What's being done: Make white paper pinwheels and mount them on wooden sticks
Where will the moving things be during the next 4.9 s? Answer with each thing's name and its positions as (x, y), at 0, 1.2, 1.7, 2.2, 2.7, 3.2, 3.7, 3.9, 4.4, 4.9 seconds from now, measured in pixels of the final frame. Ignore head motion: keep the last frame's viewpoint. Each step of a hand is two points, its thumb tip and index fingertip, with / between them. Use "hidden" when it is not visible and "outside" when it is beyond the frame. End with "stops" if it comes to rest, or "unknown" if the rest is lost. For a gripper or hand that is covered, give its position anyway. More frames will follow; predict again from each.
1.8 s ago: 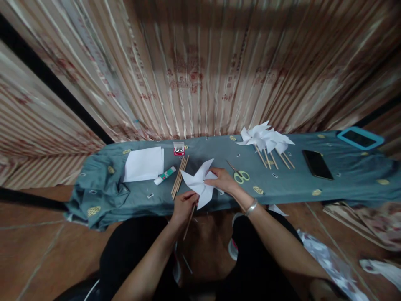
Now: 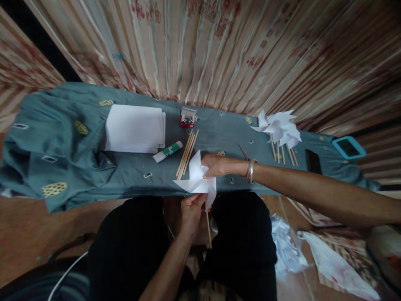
white paper pinwheel on a wooden stick: (200, 179) (199, 179) (198, 179) (197, 179) (196, 179) (196, 179) (196, 179) (197, 179) (204, 179) (219, 162)
left hand: (211, 192)/(210, 193) (210, 193)/(207, 196) (210, 192)/(209, 195) (209, 191)/(209, 197) (209, 190)/(208, 196) (209, 190)/(208, 197) (208, 189)/(207, 198) (209, 191)/(209, 199) (210, 193)/(208, 194) (229, 185)/(222, 187)
right hand: (206, 178)/(204, 176) (208, 180)/(209, 185) (206, 183)/(210, 189) (206, 184)/(211, 188) (204, 183)/(208, 188) (204, 186)/(209, 187) (206, 184)/(210, 188) (205, 185)/(209, 187) (216, 177)/(215, 173) (233, 200)/(226, 205)

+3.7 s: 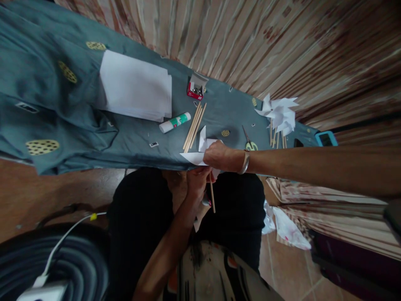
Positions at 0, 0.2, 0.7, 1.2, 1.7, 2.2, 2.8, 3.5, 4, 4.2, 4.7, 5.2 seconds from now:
white paper pinwheel on a wooden stick: (201, 154) (202, 153) (211, 153) (237, 134) (265, 94) (255, 98) (253, 116) (252, 108) (251, 106) (251, 105) (251, 101) (248, 94)
left hand: (216, 163)/(212, 172) (216, 164)/(213, 172) (218, 166)/(212, 169) (244, 157)/(233, 160) (269, 127)/(255, 124) (249, 133)/(240, 130) (242, 144)/(233, 140) (245, 139)/(236, 134) (241, 137)/(234, 132) (241, 136)/(234, 132) (241, 135)/(233, 131) (246, 130)/(236, 126)
right hand: (210, 160)/(213, 164) (210, 160)/(212, 163) (225, 152)/(221, 148) (240, 173)/(231, 178) (235, 151)/(230, 159) (249, 138)/(239, 144) (275, 123)/(272, 120) (269, 127)/(263, 126) (265, 128)/(257, 129) (265, 129)/(255, 131) (258, 131)/(247, 135) (225, 149)/(222, 152)

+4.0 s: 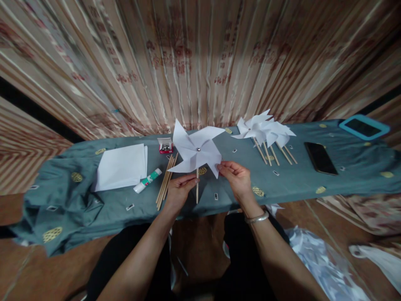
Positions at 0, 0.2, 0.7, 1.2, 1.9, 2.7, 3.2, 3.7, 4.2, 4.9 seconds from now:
white paper pinwheel on a wooden stick: (199, 150) (198, 150) (196, 148) (192, 143) (196, 142) (208, 146) (205, 145) (212, 150) (210, 149) (207, 147)
left hand: (201, 179)/(198, 176) (201, 179)/(198, 175) (200, 178)/(197, 174) (198, 174)/(195, 170) (201, 182)/(198, 178) (208, 185)/(204, 180) (205, 184)/(203, 180) (207, 189)/(205, 185) (206, 188)/(204, 184) (205, 185)/(203, 182)
right hand: (216, 166)/(218, 166) (213, 168)/(215, 169) (208, 172)/(207, 175) (191, 196)/(195, 197) (214, 168)/(215, 163) (214, 167)/(217, 161) (211, 169)/(212, 169) (238, 156)/(240, 152) (233, 160)/(235, 156) (224, 165)/(226, 161)

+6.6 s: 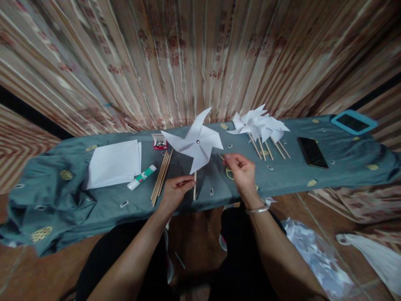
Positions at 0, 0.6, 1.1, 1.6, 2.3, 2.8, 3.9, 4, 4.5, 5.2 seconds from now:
right hand: (225, 155)/(224, 159) (229, 152)/(231, 148) (225, 155)/(227, 151) (220, 158)/(222, 155) (214, 163)/(217, 159) (213, 164)/(216, 159) (196, 171)/(197, 169) (194, 172)/(196, 171) (227, 157)/(227, 157) (226, 158)/(229, 153)

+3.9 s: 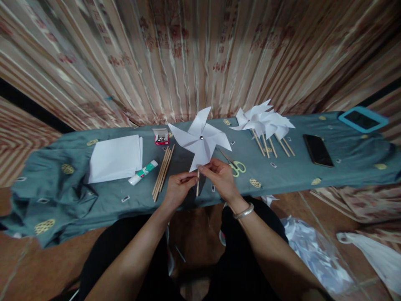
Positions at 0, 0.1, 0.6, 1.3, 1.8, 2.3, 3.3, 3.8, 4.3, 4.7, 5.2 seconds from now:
white paper pinwheel on a wooden stick: (201, 138) (202, 139) (199, 138) (204, 140) (202, 139) (201, 138) (202, 138) (200, 137) (191, 118) (196, 115) (226, 99)
left hand: (200, 179)/(198, 175) (200, 179)/(199, 175) (199, 178)/(197, 175) (202, 181)/(198, 177) (200, 179)/(198, 175) (200, 178)/(198, 174) (200, 178)/(198, 174) (200, 177)/(199, 173) (202, 162)/(199, 158) (207, 161)/(204, 157) (207, 163)/(205, 157)
right hand: (198, 167)/(199, 165) (196, 168)/(198, 167) (230, 153)/(230, 154) (229, 154)/(232, 149) (222, 158)/(225, 154) (215, 162)/(217, 157) (202, 168)/(205, 165) (199, 169)/(201, 165) (198, 176)/(198, 174) (205, 171)/(204, 171) (234, 148)/(232, 151)

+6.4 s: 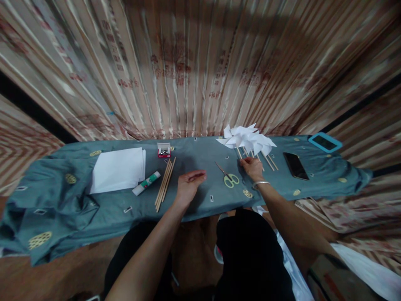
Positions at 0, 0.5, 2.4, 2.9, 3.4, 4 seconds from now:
white paper sheet: (118, 170) (118, 170) (121, 173) (121, 169) (119, 154) (203, 150)
left hand: (208, 176)/(205, 172) (207, 177)/(205, 172) (224, 220)/(225, 215) (228, 219)/(231, 210) unknown
right hand: (241, 160)/(241, 162) (243, 161)/(245, 163) (127, 187)/(129, 177) (129, 178)/(135, 179) (129, 160)/(136, 166) (213, 161)/(209, 159)

